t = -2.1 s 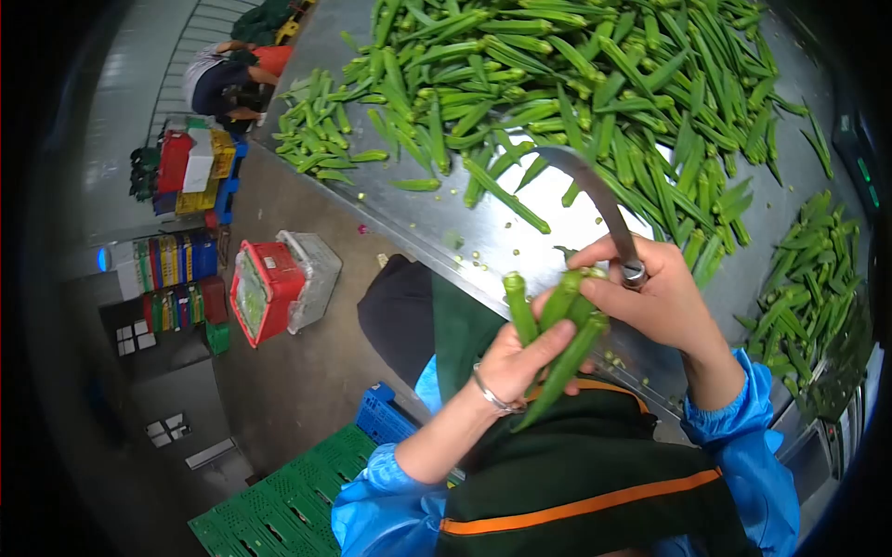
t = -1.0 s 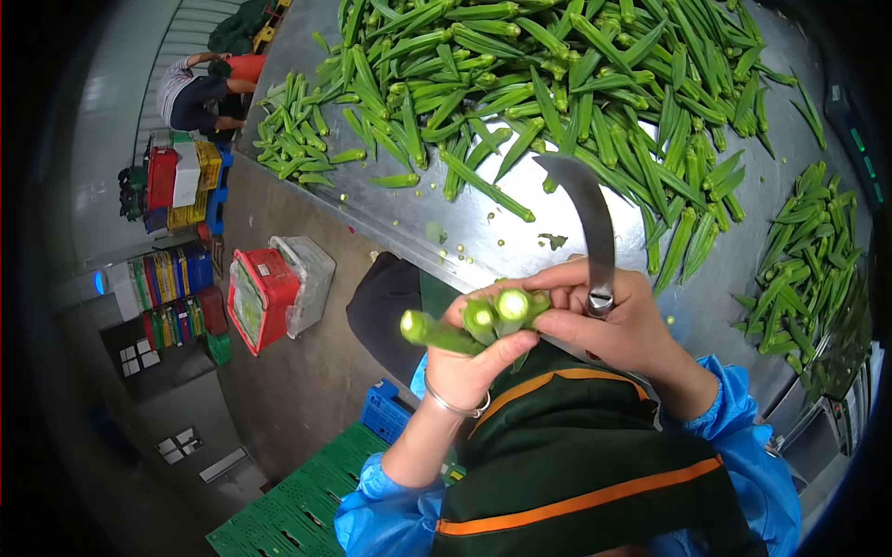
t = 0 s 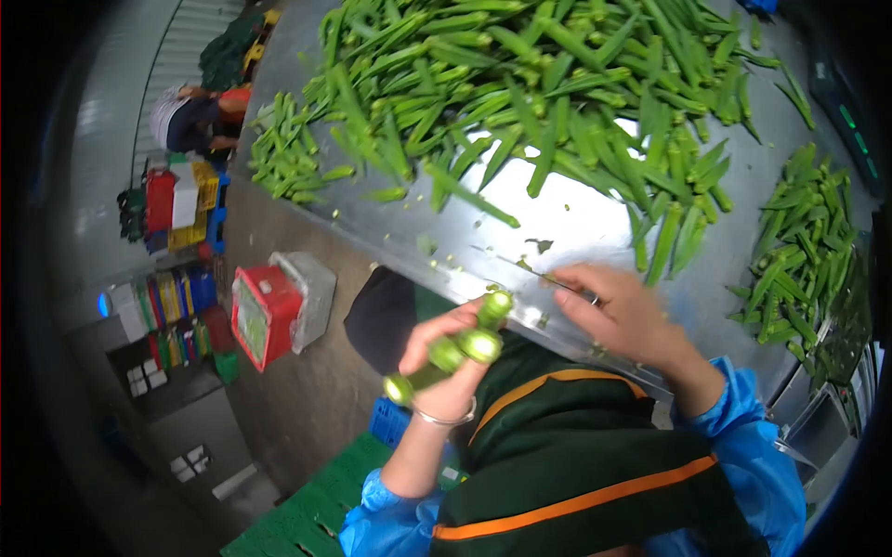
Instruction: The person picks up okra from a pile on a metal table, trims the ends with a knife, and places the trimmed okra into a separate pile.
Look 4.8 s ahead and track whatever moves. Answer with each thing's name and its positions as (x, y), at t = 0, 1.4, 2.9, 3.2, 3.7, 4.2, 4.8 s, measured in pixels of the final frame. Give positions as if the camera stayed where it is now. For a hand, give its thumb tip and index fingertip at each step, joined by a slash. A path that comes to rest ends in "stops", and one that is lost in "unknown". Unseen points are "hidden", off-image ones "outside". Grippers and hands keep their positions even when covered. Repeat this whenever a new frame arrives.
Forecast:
curved knife with red handle: (564, 285) (698, 240) (580, 270) (661, 198) (646, 220) (574, 286) (615, 225)
bunch of green okra pods: hidden (649, 257) (512, 325) (514, 298) (514, 294) (511, 322) (490, 301)
left hand: (495, 344)/(464, 314) (653, 304)/(647, 212) (535, 345)/(514, 309) (533, 317)/(519, 264) (566, 297)/(549, 268) (549, 339)/(524, 325) (517, 306)/(510, 267)
right hand: (561, 300)/(552, 277) (652, 292)/(647, 239) (600, 296)/(581, 262) (638, 215)/(642, 201) (596, 258)/(602, 217) (601, 285)/(573, 244) (637, 233)/(625, 217)

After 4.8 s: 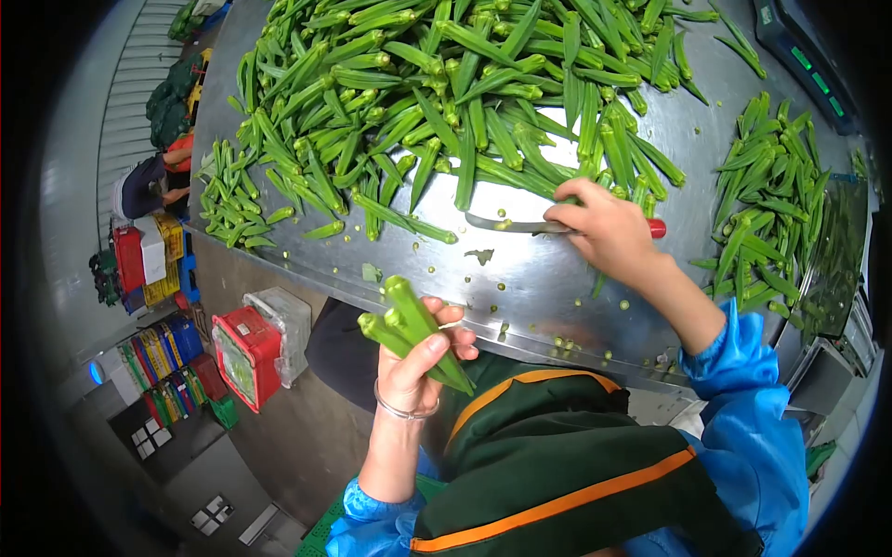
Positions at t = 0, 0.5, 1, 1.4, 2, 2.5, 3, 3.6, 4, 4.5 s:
curved knife with red handle: (546, 227) (573, 288) (485, 326) (560, 262) (657, 310) (672, 224) (665, 231) (635, 235) (492, 327) (467, 324)
bunch of green okra pods: (415, 337) (437, 319) (445, 364) (389, 290) (583, 191) hidden hidden hidden hidden hidden
bunch of green okra pods: hidden hidden hidden hidden hidden hidden (622, 226) (525, 277) (432, 345) (427, 375)
left hand: (442, 339)/(432, 298) (479, 333)/(446, 295) (458, 362)/(426, 333) (371, 272)/(374, 236) (602, 177)/(600, 170) (602, 211)/(598, 160) (627, 233)/(610, 209) (557, 307)/(519, 245) (477, 356)/(436, 310) (454, 391)/(417, 348)
right hand: (573, 230)/(556, 217) (552, 306)/(529, 272) (524, 301)/(475, 271) (541, 284)/(525, 277) (638, 304)/(624, 299) (660, 233)/(674, 215) (647, 232)/(644, 222) (575, 277)/(569, 250) (517, 330)/(483, 286) (515, 320)/(448, 290)

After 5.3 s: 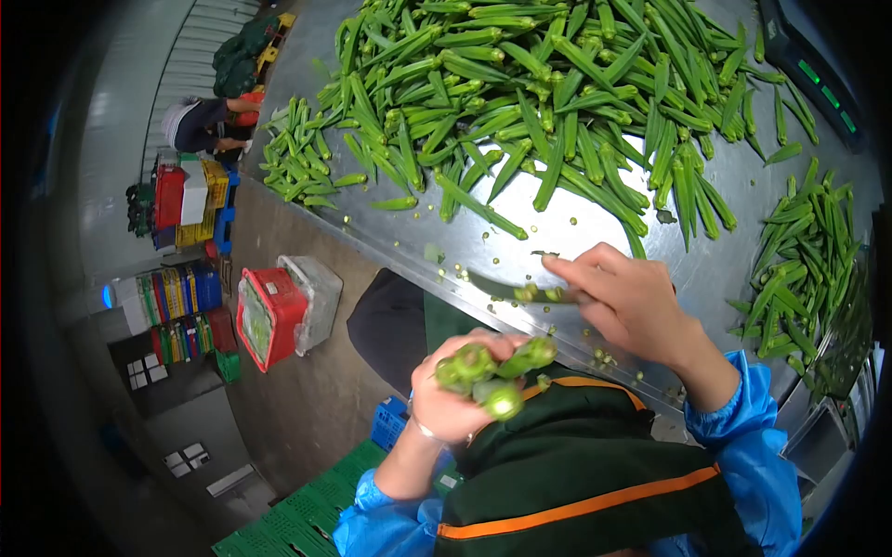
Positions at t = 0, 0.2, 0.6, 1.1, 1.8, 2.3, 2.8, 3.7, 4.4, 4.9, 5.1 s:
curved knife with red handle: (555, 295) (547, 342) (558, 358) (560, 337) (550, 374) (551, 376) (541, 374) (543, 377) (692, 371) (734, 209) (722, 213)
bunch of green okra pods: (493, 373) (528, 378) (536, 380) (534, 386) (529, 406) (540, 398) (538, 409) (549, 395) (649, 230) hidden hidden
left hand: (521, 380)/(496, 342) (530, 397)/(525, 346) (535, 406)/(533, 342) (542, 431)/(545, 367) (526, 440)/(542, 392) (529, 430)/(544, 372) (535, 449)/(551, 401) (544, 445)/(566, 387) (679, 234)/(669, 229) (620, 225)/(636, 207) (613, 203)/(628, 185)
right hand: (576, 303)/(550, 264) (581, 320)/(541, 295) (590, 332)/(545, 318) (588, 317)/(543, 298) (565, 343)/(528, 322) (562, 348)/(520, 341) (565, 359)/(522, 342) (560, 361)/(522, 338) (664, 359)/(659, 355) (711, 209)/(721, 193) (686, 200)/(706, 176)

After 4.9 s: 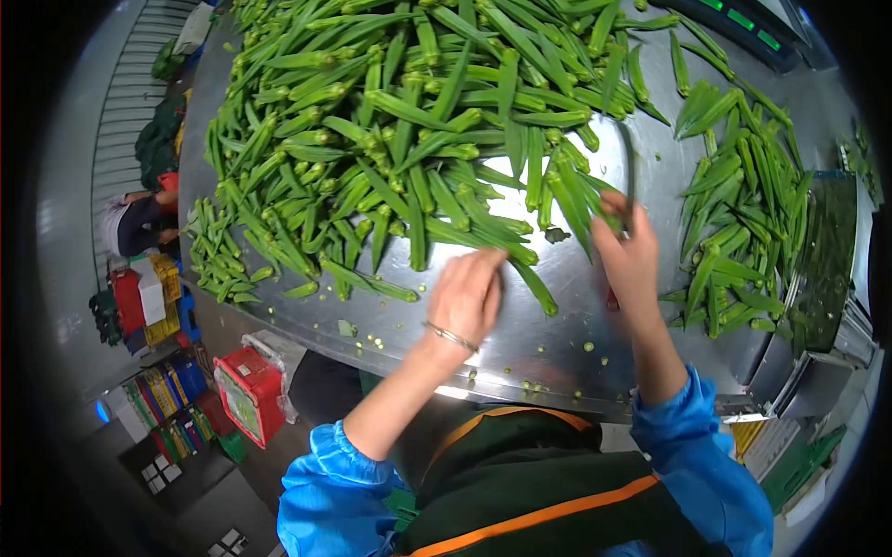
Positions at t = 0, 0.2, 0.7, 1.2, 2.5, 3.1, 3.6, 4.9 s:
curved knife with red handle: (629, 209) (616, 216) (587, 233) (569, 290) (425, 427) (483, 283) (471, 350) (414, 226)
bunch of green okra pods: hidden hidden (477, 247) (456, 306) (410, 435) (401, 390) (388, 384) (368, 402)
left hand: (488, 276)/(501, 252) (480, 250)/(495, 223) (494, 273)/(471, 253) (463, 333)/(464, 297) (439, 447)/(441, 409) (424, 397)/(421, 358) (420, 379)/(387, 371) (387, 405)/(374, 362)
right hand: (597, 219)/(610, 194) (570, 213)/(590, 177) (575, 239)/(583, 220) (517, 320)/(516, 302) (451, 408)/(403, 400) (462, 286)/(469, 264) (452, 382)/(441, 356) (396, 238)/(416, 210)

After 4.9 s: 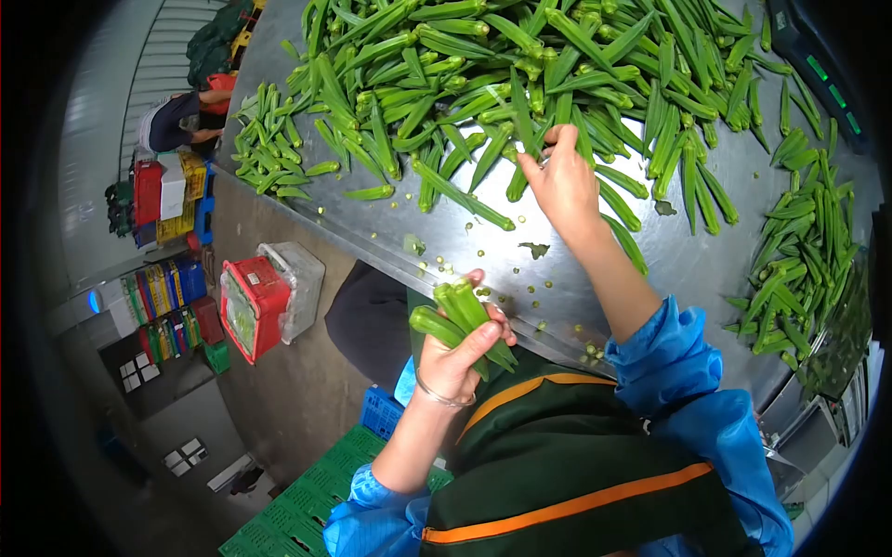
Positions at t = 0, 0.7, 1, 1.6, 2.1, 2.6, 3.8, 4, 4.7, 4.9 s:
curved knife with red handle: (548, 150) (584, 269) (527, 326) (641, 266) (625, 280) (532, 344) (567, 335) (571, 334) (552, 313) (453, 380)
bunch of green okra pods: (463, 323) (462, 327) (477, 357) (469, 328) (539, 370) (495, 389) hidden hidden hidden hidden
bunch of green okra pods: hidden hidden hidden hidden hidden hidden hidden (407, 200) (417, 343) (431, 360)
left hand: (494, 329)/(478, 278) (505, 325)/(472, 306) (514, 351)/(490, 329) (495, 325)/(479, 287) (553, 384)/(565, 352) (524, 397)/(516, 360) (443, 188)/(409, 177) (409, 227)/(402, 209) (433, 351)/(401, 327) (445, 375)/(419, 352)
right hand: (524, 157)/(553, 137) (566, 289)/(547, 285) (549, 327)/(513, 281) (636, 274)/(649, 257) (607, 316)/(588, 295) (569, 321)/(535, 288) (559, 362)/(571, 371) (547, 340)/(572, 339) (536, 353)/(525, 324) (490, 371)/(435, 348)

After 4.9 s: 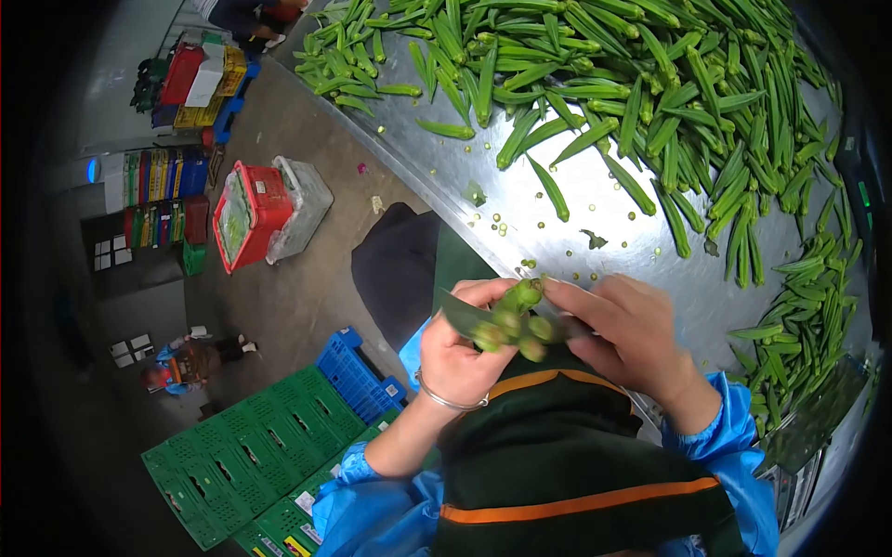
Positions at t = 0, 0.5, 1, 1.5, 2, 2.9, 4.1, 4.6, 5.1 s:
curved knife with red handle: (546, 329) (586, 235) (488, 153) (529, 248) (527, 232) (589, 193) (535, 171) (543, 168) (587, 221)
bunch of green okra pods: (516, 304) (464, 298) (444, 263) (465, 273) (441, 297) (517, 267) (443, 276) (459, 276) (470, 271)
left hand: (522, 325)/(508, 291) (477, 307)/(463, 280) (464, 271)/(437, 243) (490, 285)/(467, 253) (472, 301)/(455, 275) (505, 266)/(515, 230) (465, 270)/(457, 231) (500, 275)/(486, 251) (507, 277)/(486, 245)
right hand: (576, 330)/(554, 286) (571, 242)/(562, 216) (511, 158)/(498, 149) (513, 256)/(497, 215) (540, 249)/(516, 224) (563, 233)/(557, 235) (555, 182)/(541, 167) (556, 177)/(549, 159) (567, 245)/(543, 237)

